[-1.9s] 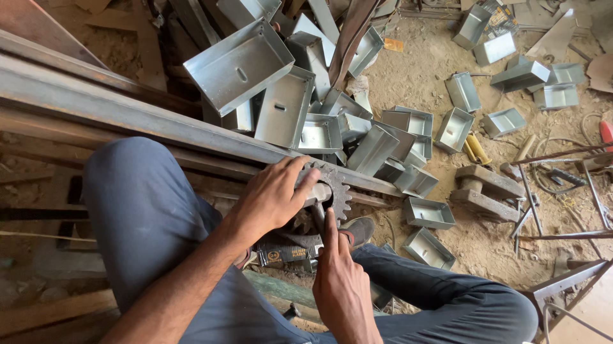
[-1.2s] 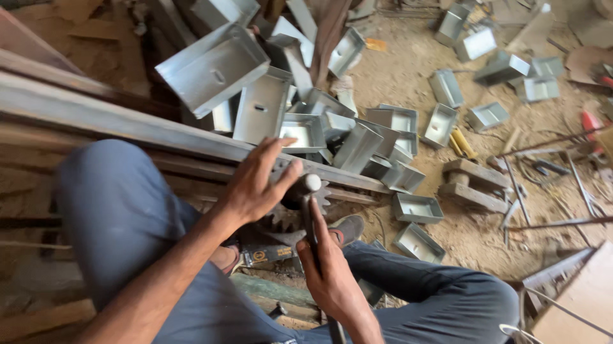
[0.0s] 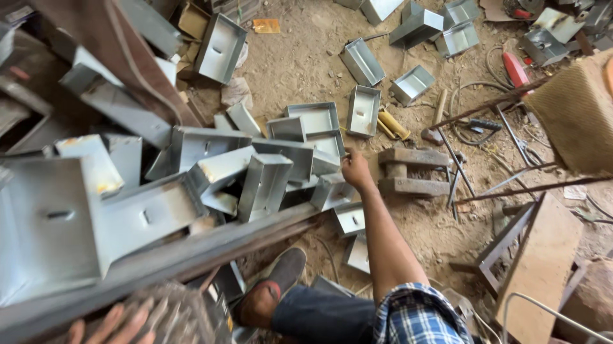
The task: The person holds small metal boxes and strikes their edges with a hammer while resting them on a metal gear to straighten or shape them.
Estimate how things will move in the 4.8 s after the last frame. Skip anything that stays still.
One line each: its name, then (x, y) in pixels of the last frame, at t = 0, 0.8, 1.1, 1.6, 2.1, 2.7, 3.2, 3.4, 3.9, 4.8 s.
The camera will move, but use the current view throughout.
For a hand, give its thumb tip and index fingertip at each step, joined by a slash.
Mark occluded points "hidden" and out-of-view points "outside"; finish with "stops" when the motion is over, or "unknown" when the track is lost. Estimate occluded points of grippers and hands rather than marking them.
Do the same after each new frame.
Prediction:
dark-handled steel hammer: hidden hidden hidden (295, 297) (328, 243) (288, 258) (285, 261) stops
small galvanized metal box: (313, 118) (388, 194) (363, 194) (375, 164) (389, 144) (291, 237) (269, 228) (269, 231) (256, 233) (262, 223)
left hand: (147, 336)/(158, 318) outside outside (249, 235)/(256, 216) (295, 213)/(289, 182) (236, 200)/(214, 175) (235, 205)/(208, 181) stops
right hand: (345, 155)/(344, 142) (398, 211)/(397, 211) (376, 202)/(380, 196) (412, 152)/(391, 150) (422, 140)/(403, 127) (344, 209)/(322, 212) (313, 209)/(302, 229) (314, 207)/(308, 227) (308, 209)/(293, 220) (301, 217)/(288, 220)

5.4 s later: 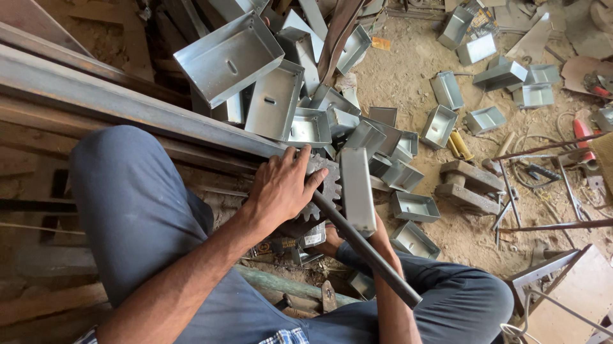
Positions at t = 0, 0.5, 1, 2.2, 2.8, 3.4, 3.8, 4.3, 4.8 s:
dark-handled steel hammer: (351, 233) (350, 233) (347, 233) (347, 225) (345, 241) (322, 212) (328, 216) (386, 223) (427, 213)
small galvanized metal box: (357, 190) (370, 188) (369, 187) (396, 133) (302, 144) (292, 111) (284, 110) (325, 144) (330, 145)
left hand: (325, 173)/(303, 147) (325, 173)/(302, 146) (325, 172)/(302, 145) (299, 165)/(318, 102) (319, 172)/(297, 108) (321, 157)/(248, 85) (322, 153)/(251, 88) (349, 182)/(289, 118) (349, 188)/(299, 120)
right hand: (366, 202)/(348, 202) (365, 200)/(350, 194) (364, 200)/(352, 196) (426, 138)/(384, 142) (366, 169)/(365, 156) (324, 236)/(331, 192) (324, 229)/(337, 197) (385, 233)/(378, 216) (416, 235)/(447, 196)

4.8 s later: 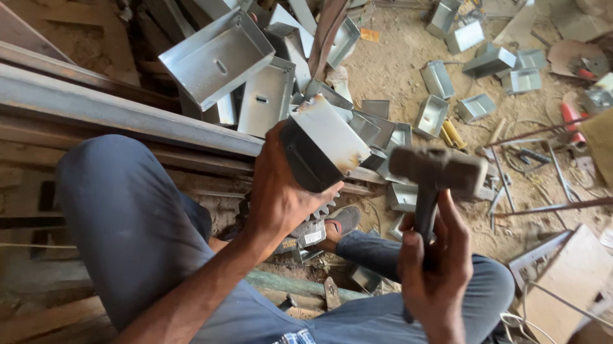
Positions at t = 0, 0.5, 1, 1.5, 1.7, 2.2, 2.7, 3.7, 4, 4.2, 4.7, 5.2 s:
dark-handled steel hammer: (424, 210) (428, 214) (413, 217) (412, 183) (398, 171) (332, 141) (363, 92) (414, 185) (463, 193) (429, 204) (405, 214) (412, 202)
small galvanized metal box: (324, 143) (319, 144) (317, 147) (317, 147) (318, 148) (315, 158) (321, 147) (319, 148) (323, 148) (321, 148) stops
right hand: (414, 233)/(443, 192) (412, 234)/(416, 192) (415, 234)/(413, 193) (418, 218)/(412, 156) (398, 212)/(383, 145) (350, 171)/(328, 112) (369, 129)/(359, 65) (417, 210)/(422, 154) (455, 219)/(483, 169) (428, 227)/(436, 174) (414, 238)/(409, 192) (410, 226)/(415, 172)

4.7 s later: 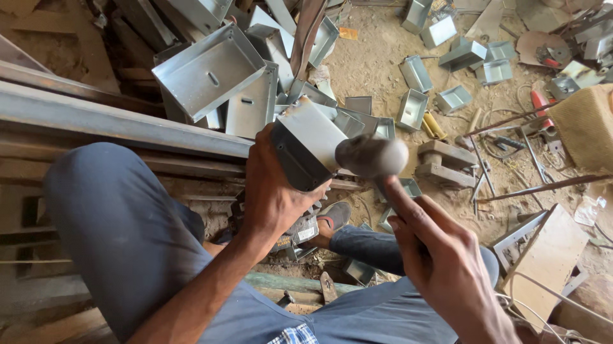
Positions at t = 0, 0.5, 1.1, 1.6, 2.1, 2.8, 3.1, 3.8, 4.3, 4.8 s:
dark-handled steel hammer: (399, 203) (406, 191) (404, 210) (438, 170) (392, 193) (372, 241) (363, 244) (437, 210) (437, 220) (439, 241)
small galvanized metal box: (308, 143) (310, 144) (288, 194) (305, 168) (304, 170) (293, 180) (298, 180) stops
left hand: (330, 179)/(277, 123) (331, 182)/(277, 121) (303, 204)/(289, 170) (302, 197)/(290, 149) (309, 192)/(289, 155) (303, 173)/(303, 172) (317, 208)/(313, 209) outside/(404, 292) (408, 339)/(398, 306) (398, 277)/(376, 239)
right hand: (409, 225)/(402, 182) (405, 214)/(406, 162) (399, 230)/(414, 188) (432, 189)/(446, 143) (390, 210)/(393, 175) (368, 252)/(377, 222) (364, 247)/(365, 227) (509, 274)/(445, 182) (499, 270)/(441, 197) (441, 236)/(420, 226)

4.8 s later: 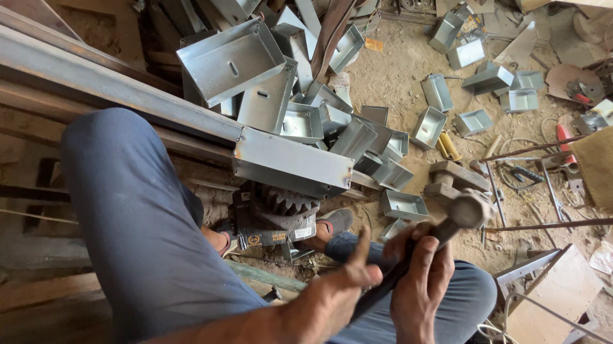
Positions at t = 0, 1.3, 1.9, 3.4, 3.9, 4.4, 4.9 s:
dark-handled steel hammer: (428, 244) (359, 241) (361, 233) (342, 256) (342, 257) (342, 256) (341, 251)
small galvanized metal box: (293, 162) (293, 162) (302, 144) (296, 148) stops
left hand: (378, 271)/(368, 238) (335, 172)/(362, 137) (311, 153)/(295, 108) (303, 107)/(304, 100) (305, 108)/(306, 101) (319, 135)/(307, 97) (307, 129)/(303, 97)
right hand: (429, 238)/(412, 228) (379, 222)/(362, 224) (369, 224)/(358, 219) (347, 236)/(341, 239) (346, 236)/(341, 238) (347, 236)/(342, 238) (348, 231)/(338, 235)

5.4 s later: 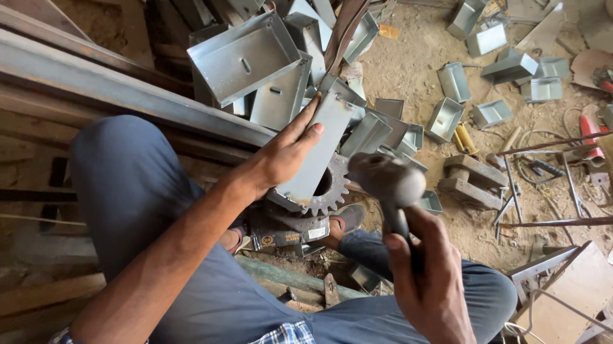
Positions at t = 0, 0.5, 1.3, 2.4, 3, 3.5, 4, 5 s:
dark-handled steel hammer: (397, 225) (353, 206) (382, 198) (355, 208) (352, 210) (350, 202) (335, 220) (325, 227)
small galvanized metal box: (313, 151) (313, 149) (305, 151) (307, 152) (291, 160) (276, 157) (300, 162) (300, 166)
left hand: (320, 126)/(322, 97) (316, 124)/(319, 92) (313, 123)/(323, 95) (320, 148)/(301, 124) (303, 158)/(291, 143) (296, 141)/(288, 98) (324, 165)/(329, 104) (323, 178)/(333, 111)
right hand: (390, 233)/(398, 204) (363, 221)/(366, 190) (370, 212)/(384, 173) (336, 203)/(345, 194) (331, 208)/(342, 195) (344, 202)/(344, 193) (330, 226)/(349, 198) (318, 229)/(342, 202)

